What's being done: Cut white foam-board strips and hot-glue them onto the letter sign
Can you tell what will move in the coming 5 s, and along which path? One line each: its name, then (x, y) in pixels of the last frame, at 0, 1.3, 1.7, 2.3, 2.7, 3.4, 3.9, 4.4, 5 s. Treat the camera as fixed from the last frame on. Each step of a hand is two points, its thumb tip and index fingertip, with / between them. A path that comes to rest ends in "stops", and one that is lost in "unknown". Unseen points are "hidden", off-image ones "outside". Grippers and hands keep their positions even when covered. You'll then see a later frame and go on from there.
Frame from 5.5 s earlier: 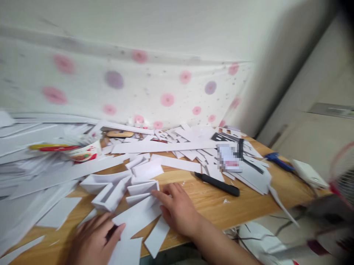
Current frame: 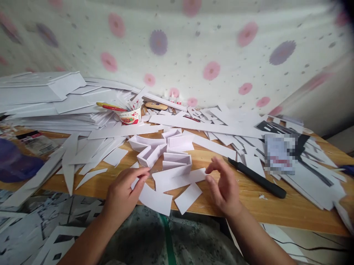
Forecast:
white foam-board strip: (212, 146) (212, 146) (212, 146) (212, 146) (212, 146) (210, 138) (253, 147) (279, 177) (211, 204)
left hand: (146, 176)/(150, 171) (129, 193)/(130, 182) (130, 203)/(131, 190) (141, 201)/(143, 184) (143, 201)/(144, 182) (144, 201)/(144, 183) unknown
right hand: (211, 176)/(215, 157) (194, 215)/(188, 189) (203, 199)/(202, 178) (206, 179)/(202, 169) (224, 158)/(221, 149) (219, 151)/(216, 135) (240, 163)/(244, 146) (261, 190)/(265, 173) (240, 210)/(235, 199)

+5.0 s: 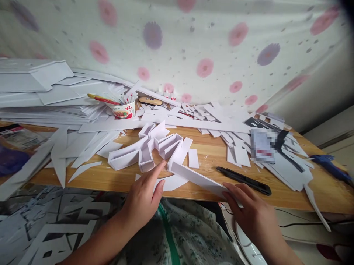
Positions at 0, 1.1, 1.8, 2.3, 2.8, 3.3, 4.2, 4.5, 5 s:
white foam-board strip: (202, 182) (196, 182) (196, 187) (198, 187) (203, 185) (195, 183) (192, 184) (216, 190) (195, 202)
left hand: (161, 180)/(166, 163) (162, 178)/(168, 160) (162, 179)/(168, 159) (161, 179)/(168, 159) (161, 179)/(168, 158) (161, 179)/(168, 158) (160, 179)/(168, 158) (166, 187)/(161, 165) unknown
right hand: (228, 193)/(223, 185) (223, 191)/(219, 185) (224, 193)/(221, 187) (219, 199)/(220, 177) (228, 203)/(227, 208) (226, 192)/(228, 198) (223, 192)/(229, 200) (229, 203)/(228, 207) (226, 191)/(224, 169)

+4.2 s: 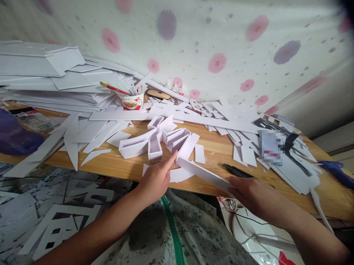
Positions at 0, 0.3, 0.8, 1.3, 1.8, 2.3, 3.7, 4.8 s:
white foam-board strip: (206, 174) (223, 180) (200, 188) (179, 195) (187, 202) (192, 214) (197, 230) (209, 259)
black utility knife: (240, 173) (240, 173) (240, 173) (235, 175) (209, 203) (211, 208) (233, 195) (211, 203)
left hand: (167, 170)/(176, 150) (176, 177)/(174, 155) unknown
right hand: (230, 188)/(235, 195) (237, 198)/(234, 201) (234, 186)/(233, 165) (249, 183)/(240, 174) (219, 210)/(216, 209) (214, 203)/(217, 209) (233, 197)/(234, 200) (218, 205)/(216, 206)

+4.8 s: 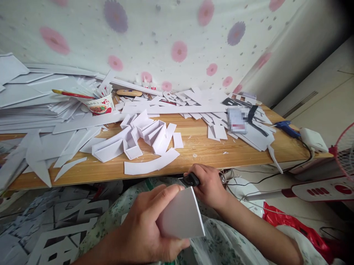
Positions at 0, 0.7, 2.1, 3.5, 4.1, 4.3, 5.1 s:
white foam-board strip: (180, 216) (178, 215) (170, 203) (172, 211) (172, 209) (173, 218) (156, 171)
black utility knife: (191, 180) (195, 181) (191, 184) (192, 190) (193, 184) (191, 173) (213, 148)
left hand: (181, 233)/(180, 188) (177, 229)/(180, 190) (173, 216)/(175, 183) (175, 227)/(173, 186) (174, 224)/(177, 187) (174, 224)/(176, 185) (162, 177)/(154, 152)
right hand: (192, 177)/(190, 179) (190, 177)/(192, 181) (185, 179)/(186, 182) (185, 183)/(188, 188) (188, 180)/(189, 183) (193, 174)/(192, 176) (199, 151)/(200, 141)

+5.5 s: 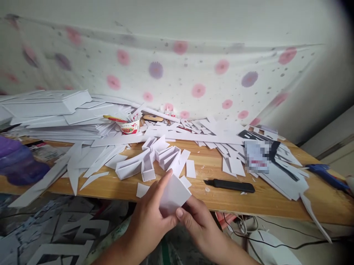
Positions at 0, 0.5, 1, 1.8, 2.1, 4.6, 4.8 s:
white foam-board strip: (174, 196) (169, 217) (187, 198) (184, 184) (194, 182) (188, 175) (187, 176)
left hand: (180, 205)/(170, 171) (160, 211)/(169, 198) (152, 198)/(159, 185) (159, 192)/(165, 177) (166, 197)/(169, 184) unknown
right hand: (177, 212)/(166, 204) (179, 217)/(172, 221) (199, 205)/(186, 186) (204, 192)/(180, 177) (214, 193)/(194, 174) (202, 188)/(189, 168) (207, 189)/(188, 171)

